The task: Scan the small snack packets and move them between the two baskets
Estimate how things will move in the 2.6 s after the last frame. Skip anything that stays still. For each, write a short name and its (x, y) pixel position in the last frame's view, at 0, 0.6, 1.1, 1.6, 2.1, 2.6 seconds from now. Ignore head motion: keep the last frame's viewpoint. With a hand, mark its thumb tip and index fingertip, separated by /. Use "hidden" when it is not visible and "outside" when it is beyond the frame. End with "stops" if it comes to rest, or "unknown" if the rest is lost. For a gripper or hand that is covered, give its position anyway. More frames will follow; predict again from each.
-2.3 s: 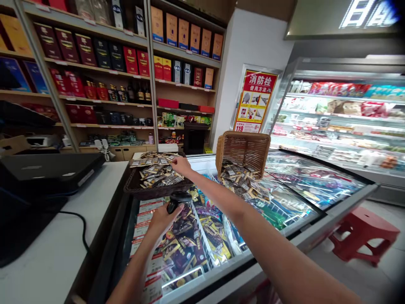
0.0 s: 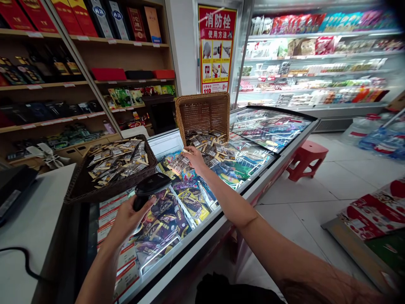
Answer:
black handheld barcode scanner: (149, 187) hidden hidden (89, 194) (133, 186) hidden
small gold-edged snack packet: (178, 162) (206, 145) hidden hidden hidden hidden
small gold-edged snack packet: hidden hidden hidden (128, 164) (162, 148) (189, 159)
right hand: (182, 152)/(183, 150) (206, 147)/(206, 145) (148, 158)/(144, 157) (141, 170)/(136, 166) (160, 155)/(167, 150) (187, 151)/(196, 154)

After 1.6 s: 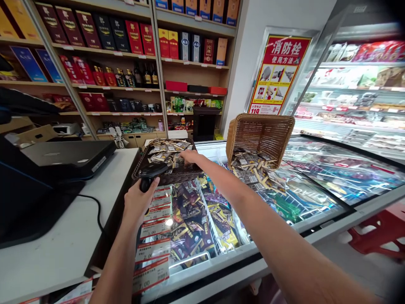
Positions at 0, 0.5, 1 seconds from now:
black handheld barcode scanner: (152, 174) (187, 180) hidden
small gold-edged snack packet: (177, 158) (217, 153) (237, 172)
left hand: (157, 178)/(151, 191) (194, 194)/(180, 200) unknown
right hand: (185, 167)/(183, 162) (216, 159)/(220, 156) (238, 163)/(245, 169)

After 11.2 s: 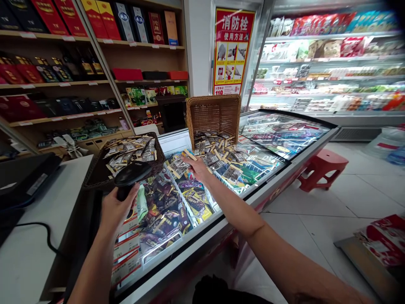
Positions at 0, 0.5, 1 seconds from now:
black handheld barcode scanner: (131, 177) (147, 181) hidden
left hand: (144, 186)/(133, 195) (153, 190)/(141, 201) unknown

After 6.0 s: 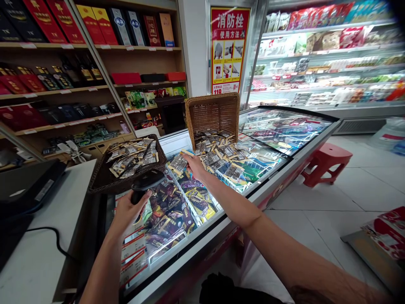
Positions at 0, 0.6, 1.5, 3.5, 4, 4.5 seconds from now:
black handheld barcode scanner: (146, 182) (147, 182) (150, 183) (88, 191) (114, 183) hidden
small gold-edged snack packet: hidden hidden hidden hidden (151, 153) (173, 160)
left hand: (155, 193)/(143, 203) (156, 194)/(142, 204) (158, 194)/(147, 202) (98, 197)/(100, 198) (117, 190)/(116, 196) unknown

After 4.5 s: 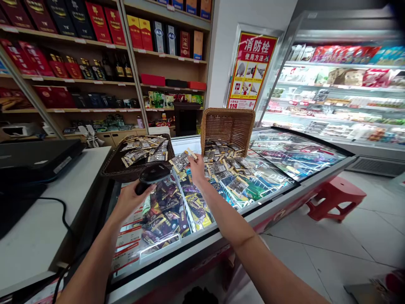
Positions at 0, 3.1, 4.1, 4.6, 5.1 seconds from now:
shallow dark brown wicker basket: (139, 156) (151, 150) (125, 158) stops
small gold-edged snack packet: hidden hidden hidden (137, 150) (191, 162)
right hand: (189, 156)/(190, 156) (129, 173)/(132, 165) (152, 153)/(154, 152) (147, 154)/(143, 152) (193, 160)/(197, 161)

